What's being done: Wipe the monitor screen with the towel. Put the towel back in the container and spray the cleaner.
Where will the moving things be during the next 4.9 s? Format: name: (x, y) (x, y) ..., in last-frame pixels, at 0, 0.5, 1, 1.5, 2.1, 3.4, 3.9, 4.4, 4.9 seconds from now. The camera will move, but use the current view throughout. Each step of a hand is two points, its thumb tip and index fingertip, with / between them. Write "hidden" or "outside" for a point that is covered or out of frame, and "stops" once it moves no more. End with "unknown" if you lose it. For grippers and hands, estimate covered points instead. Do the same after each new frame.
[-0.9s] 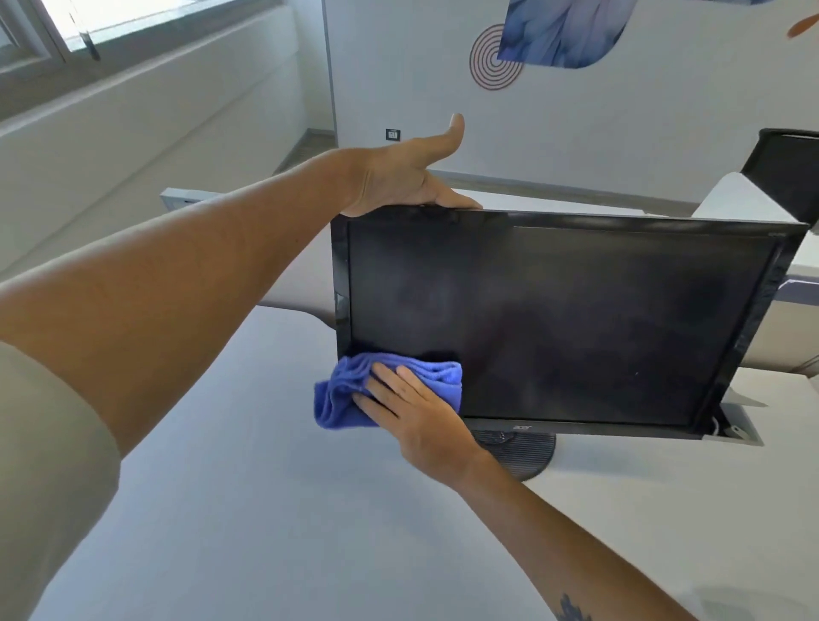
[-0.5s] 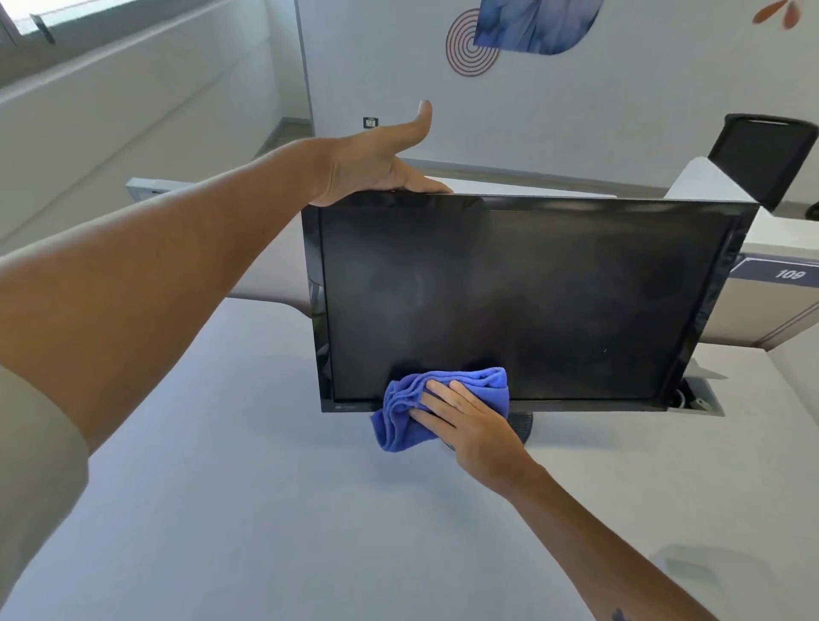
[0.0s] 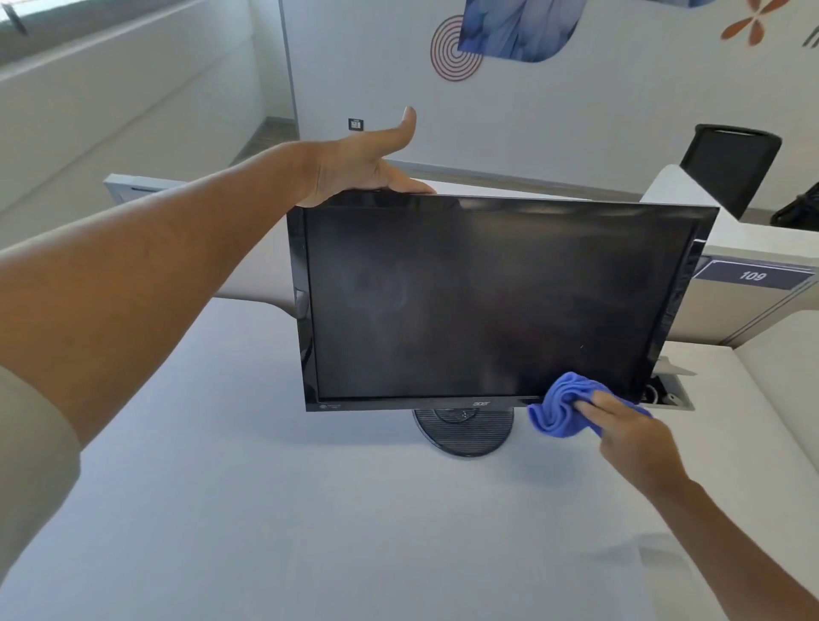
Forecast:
blue towel: (573, 405) (554, 398) (439, 401) (330, 398) (335, 470) outside outside outside outside
left hand: (419, 111)/(433, 195) (418, 111)/(439, 168) (419, 112)/(438, 181) (414, 111)/(432, 162) (422, 136)/(430, 193) (680, 595)/(608, 516) outside/(730, 601) outside outside/(683, 574)
right hand: (605, 426)/(578, 407) (595, 443)/(576, 421) (468, 425)/(455, 413) (357, 415)/(348, 406) (352, 456)/(335, 441) outside/(716, 538) outside/(735, 585) outside/(678, 594) outside/(689, 576)

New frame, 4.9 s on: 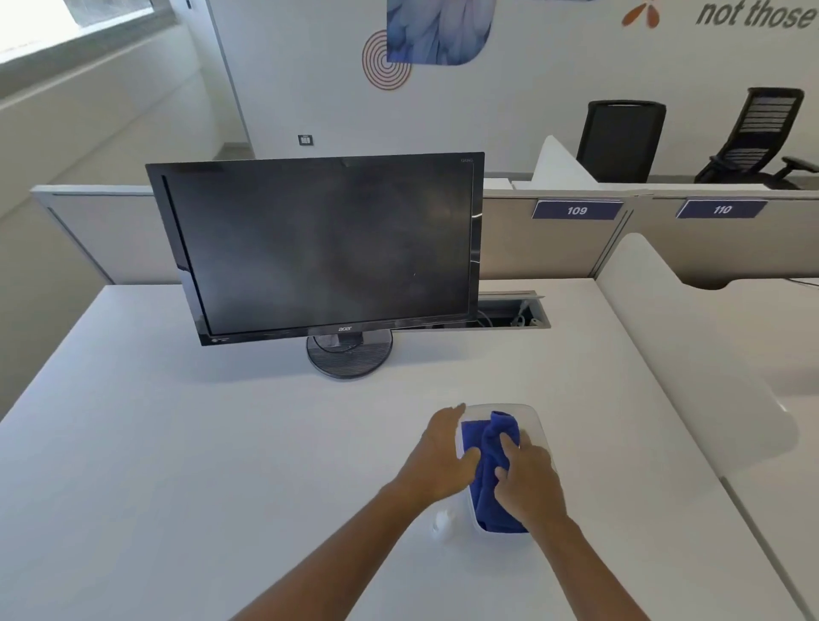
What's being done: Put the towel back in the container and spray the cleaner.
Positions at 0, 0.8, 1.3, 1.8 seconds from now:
small white spray bottle: (443, 524) (442, 521) (471, 458) (536, 453)
left hand: (474, 448)/(469, 413) (349, 511)/(335, 465) stops
right hand: (500, 463)/(500, 430) (427, 527)/(433, 503) (453, 466)/(465, 462) (529, 462)/(532, 448)

